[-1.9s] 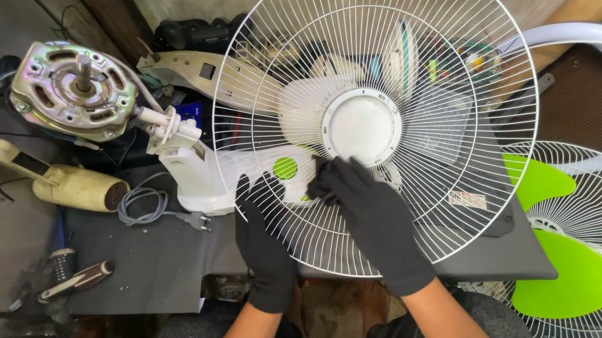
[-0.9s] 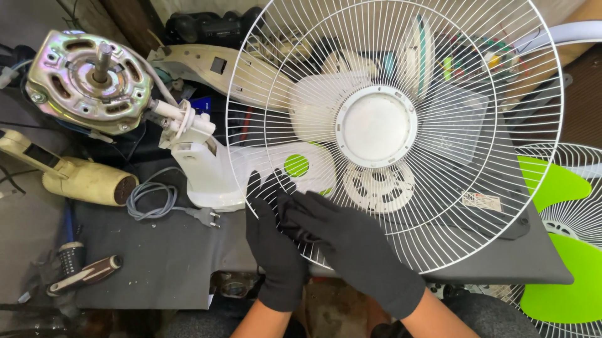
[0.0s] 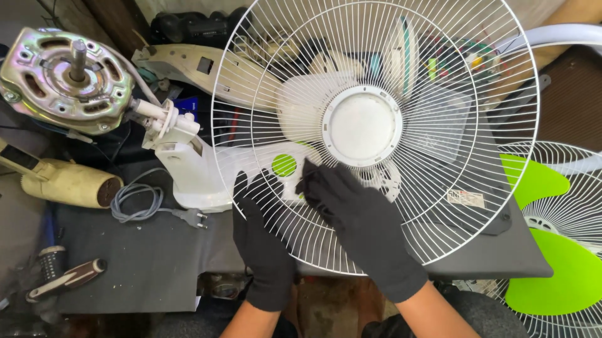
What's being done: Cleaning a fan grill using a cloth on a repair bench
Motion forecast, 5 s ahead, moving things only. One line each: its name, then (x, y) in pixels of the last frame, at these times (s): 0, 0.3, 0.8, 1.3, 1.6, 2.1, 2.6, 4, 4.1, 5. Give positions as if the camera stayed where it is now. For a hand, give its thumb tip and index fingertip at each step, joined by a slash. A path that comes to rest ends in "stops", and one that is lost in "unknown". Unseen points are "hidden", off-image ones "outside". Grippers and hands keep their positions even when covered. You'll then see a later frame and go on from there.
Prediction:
black cloth: (315, 186) (339, 169) (313, 179) (319, 182) (318, 177) (312, 189) (314, 189) (323, 175) (300, 196) (306, 189)
left hand: (245, 202)/(242, 179) (246, 202)/(242, 179) (243, 202)/(239, 179) (242, 201)/(232, 177) (255, 200)/(243, 178) (260, 202)/(241, 178) (260, 202)/(241, 180) (252, 201)/(234, 179) stops
right hand: (328, 209)/(311, 185) (353, 192)/(335, 166) (340, 195)/(308, 179) (342, 213)/(317, 179) (329, 201)/(312, 168) (340, 211)/(302, 184) (332, 217)/(304, 186) (346, 206)/(317, 171) (332, 220)/(296, 189) (327, 213)/(300, 172)

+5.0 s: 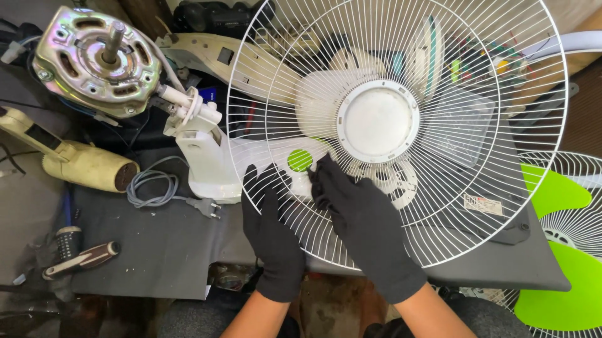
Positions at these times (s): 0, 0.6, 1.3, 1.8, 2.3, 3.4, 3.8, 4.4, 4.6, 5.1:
black cloth: (322, 186) (313, 202) (290, 228) (329, 229) (309, 245) (307, 241) (339, 175) (342, 176) (336, 178) (323, 193)
left hand: (270, 194)/(252, 171) (251, 182)/(256, 164) (253, 188)/(248, 167) (252, 187)/(242, 172) (254, 190)/(244, 175) (271, 195)/(246, 173) (251, 188)/(245, 168) (250, 189)/(244, 170) (249, 179)/(241, 162) (258, 193)/(257, 170)
right hand: (341, 211)/(317, 169) (326, 211)/(305, 184) (295, 238)/(271, 211) (334, 231)/(310, 214) (313, 233)/(288, 214) (327, 250)/(301, 231) (359, 204)/(339, 157) (360, 204)/(343, 166) (359, 202)/(343, 163) (345, 223)/(322, 183)

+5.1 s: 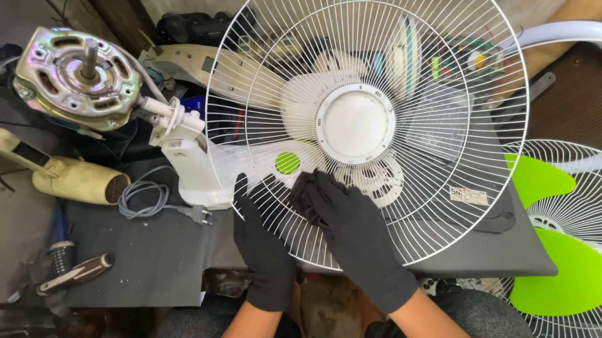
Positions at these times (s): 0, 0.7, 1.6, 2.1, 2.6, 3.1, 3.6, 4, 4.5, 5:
black cloth: (308, 197) (316, 185) (322, 181) (301, 229) (306, 208) (305, 253) (315, 192) (309, 194) (311, 196) (309, 180)
left hand: (243, 201)/(242, 178) (239, 203)/(240, 179) (237, 204)/(241, 179) (234, 202)/(238, 177) (237, 203)/(240, 178) (236, 206)/(241, 182) (228, 189)/(230, 171) (265, 212)/(237, 193) (266, 209)/(270, 200) (255, 217)/(287, 198)
right hand: (332, 225)/(306, 187) (341, 211)/(318, 175) (348, 204)/(329, 166) (322, 249)/(305, 220) (325, 226)/(307, 186) (315, 258)/(290, 245) (347, 215)/(325, 178) (345, 213)/(323, 174) (335, 209)/(320, 178) (343, 197)/(319, 165)

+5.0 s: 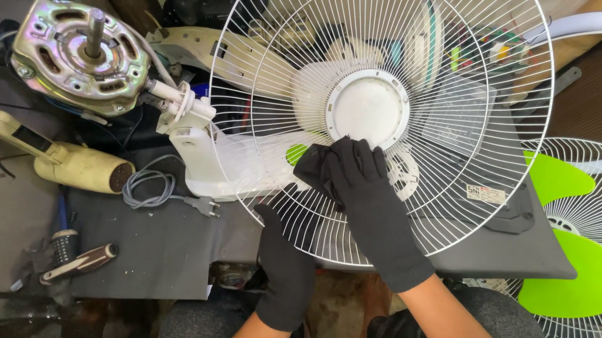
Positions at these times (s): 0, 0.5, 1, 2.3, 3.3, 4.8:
black cloth: (320, 169) (313, 184) (306, 209) (310, 231) (311, 226) (341, 164)
left hand: (263, 205)/(296, 187) (260, 203)/(293, 186) (260, 202)/(289, 184) (256, 202)/(284, 212) (252, 196)/(288, 179) (256, 196)/(285, 178)
right hand: (353, 188)/(330, 154) (338, 212)/(317, 177) (303, 245)/(274, 224) (307, 243)/(284, 232) (343, 237)/(309, 215) (354, 192)/(340, 157)

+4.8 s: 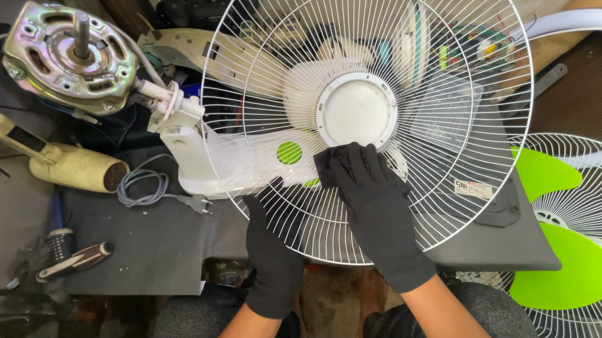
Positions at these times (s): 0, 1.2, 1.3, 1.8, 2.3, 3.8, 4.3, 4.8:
black cloth: (334, 167) (334, 167) (334, 167) (309, 200) (330, 166) (314, 214) (334, 167) (334, 162)
left hand: (250, 201)/(279, 181) (255, 206)/(273, 182) (263, 207)/(271, 187) (265, 205)/(286, 190) (264, 207)/(287, 183) (272, 208)/(290, 192) (272, 209)/(286, 190) (283, 212)/(286, 193)
right hand: (347, 195)/(333, 161) (344, 199)/(322, 174) (340, 198)/(317, 171) (316, 237)/(285, 221) (346, 198)/(327, 167) (338, 242)/(303, 226) (337, 209)/(313, 169) (333, 201)/(311, 166)

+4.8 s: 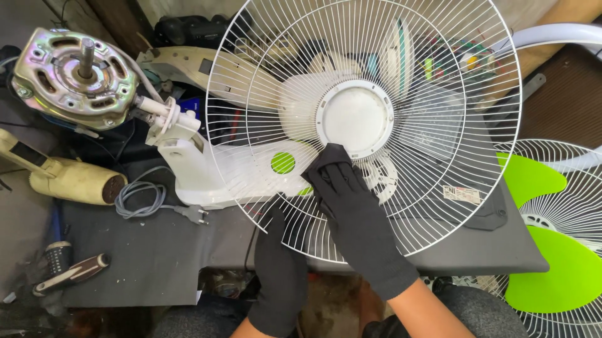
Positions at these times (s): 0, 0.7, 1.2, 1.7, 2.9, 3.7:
black cloth: (326, 165) (309, 214) (317, 173) (301, 227) (342, 200) (314, 217)
left hand: (278, 214)/(281, 196) (264, 212)/(287, 192) (266, 216)/(283, 195) (262, 214)/(281, 193) stops
right hand: (326, 203)/(304, 169) (331, 228)/(300, 211) (328, 207)/(320, 171) (323, 235)/(302, 206) (349, 184)/(361, 193) (336, 241)/(303, 215)

